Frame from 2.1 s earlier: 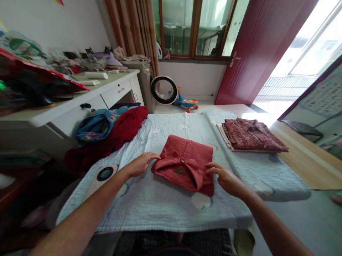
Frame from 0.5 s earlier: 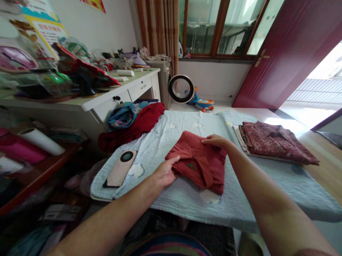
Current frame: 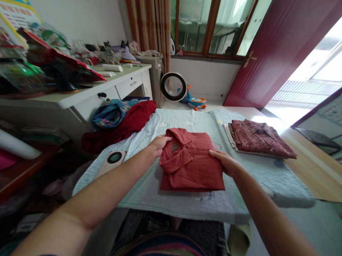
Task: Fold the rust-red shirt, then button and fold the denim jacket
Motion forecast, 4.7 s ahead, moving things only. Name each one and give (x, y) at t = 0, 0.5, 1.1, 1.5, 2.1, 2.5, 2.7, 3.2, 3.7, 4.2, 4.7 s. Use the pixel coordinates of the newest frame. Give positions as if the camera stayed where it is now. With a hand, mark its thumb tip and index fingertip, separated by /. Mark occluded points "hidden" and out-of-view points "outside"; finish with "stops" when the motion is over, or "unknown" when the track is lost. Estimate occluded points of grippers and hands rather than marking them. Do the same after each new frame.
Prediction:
rust-red collared shirt: (191, 161) (182, 163) (182, 164) (183, 164) (185, 161) (184, 162) stops
left hand: (175, 139)/(176, 137) (176, 139)/(173, 140) (165, 141)/(164, 146) (166, 160)/(167, 156) (176, 135)/(171, 129) (170, 147)/(163, 141) (167, 150)/(162, 139) (175, 140)/(173, 139) (172, 139)/(169, 138) (164, 140)/(165, 141) (202, 167)/(201, 153)
right hand: (207, 152)/(204, 153) (201, 150)/(201, 144) (192, 146)/(196, 147) (190, 147)/(196, 146) (204, 161)/(205, 157) (201, 155)/(206, 150) (201, 157)/(207, 150) (201, 143)/(200, 142) (199, 142)/(200, 144) (205, 149)/(207, 151) (205, 146)/(208, 150)

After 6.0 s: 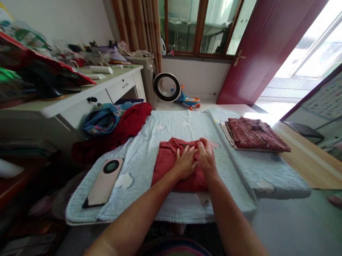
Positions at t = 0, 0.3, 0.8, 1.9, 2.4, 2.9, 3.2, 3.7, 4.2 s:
left hand: (199, 162)/(199, 151) (171, 148)/(176, 144) (168, 147)/(168, 146) (167, 143)/(162, 148) (163, 141)/(162, 140) (179, 151)/(177, 142) (181, 151)/(179, 142) (183, 153)/(178, 142) (199, 153)/(204, 145)
right hand: (202, 143)/(201, 140) (188, 151)/(186, 147) (182, 154)/(184, 147) (178, 156)/(180, 146) (178, 156)/(180, 146) (183, 154)/(186, 144) (183, 154)/(189, 144) (197, 151)/(200, 143) (207, 149)/(206, 149)

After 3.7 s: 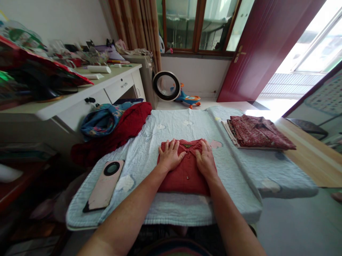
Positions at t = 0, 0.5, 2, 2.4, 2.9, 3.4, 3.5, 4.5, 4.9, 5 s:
left hand: (185, 152)/(179, 142) (201, 153)/(206, 144) (207, 159)/(207, 145) stops
right hand: (199, 150)/(201, 142) (209, 148)/(208, 148) (210, 144)/(207, 148) (213, 144)/(209, 147) (213, 144)/(210, 145) (214, 144)/(211, 144) (214, 144)/(210, 145) (211, 144)/(208, 148) (210, 146)/(210, 145) (213, 146)/(211, 145)

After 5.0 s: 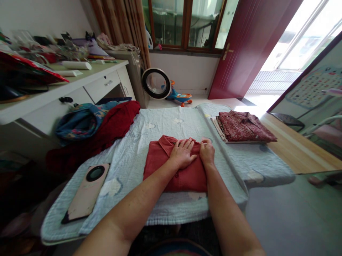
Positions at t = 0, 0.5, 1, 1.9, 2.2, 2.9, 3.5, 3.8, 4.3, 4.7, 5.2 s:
left hand: (197, 154)/(194, 142) (181, 158)/(180, 147) (179, 160)/(176, 147) (178, 162)/(176, 148) (175, 166)/(171, 152) (173, 173)/(170, 158) (170, 174)/(160, 159) (159, 172)/(156, 160) (152, 171)/(152, 161) stops
right hand: (203, 143)/(201, 142) (184, 150)/(185, 142) (185, 140)/(183, 141) (184, 138)/(183, 134) (177, 158)/(179, 148) (177, 167)/(181, 153) (188, 168)/(194, 155) (197, 168)/(203, 156) (187, 168)/(189, 157) stops

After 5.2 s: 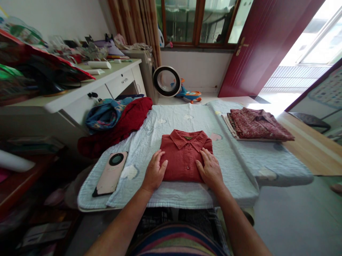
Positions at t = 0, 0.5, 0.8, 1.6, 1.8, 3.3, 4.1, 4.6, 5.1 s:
left hand: (165, 160)/(165, 153) (165, 160)/(165, 153) (166, 160)/(166, 153) (166, 161)/(166, 153) (166, 161)/(166, 153) (167, 160)/(167, 152) (188, 136)/(189, 137) (188, 134)/(188, 136) (191, 142)/(192, 143)
right hand: (197, 160)/(199, 151) (197, 160)/(199, 151) (198, 144)/(194, 143) (190, 144)/(188, 142) (189, 144)/(188, 140) (186, 145)/(187, 140) (201, 140)/(196, 139) stops

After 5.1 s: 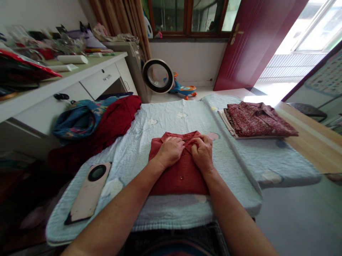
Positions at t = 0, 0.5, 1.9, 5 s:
rust-red collared shirt: (180, 164) (181, 164) (204, 155) (257, 119)
left hand: (185, 146)/(186, 146) (159, 154)/(155, 143) (182, 149)/(178, 136) (258, 129)/(254, 116)
right hand: (195, 145)/(191, 142) (203, 142)/(201, 137) (231, 148)/(231, 142) (257, 112)/(257, 108)

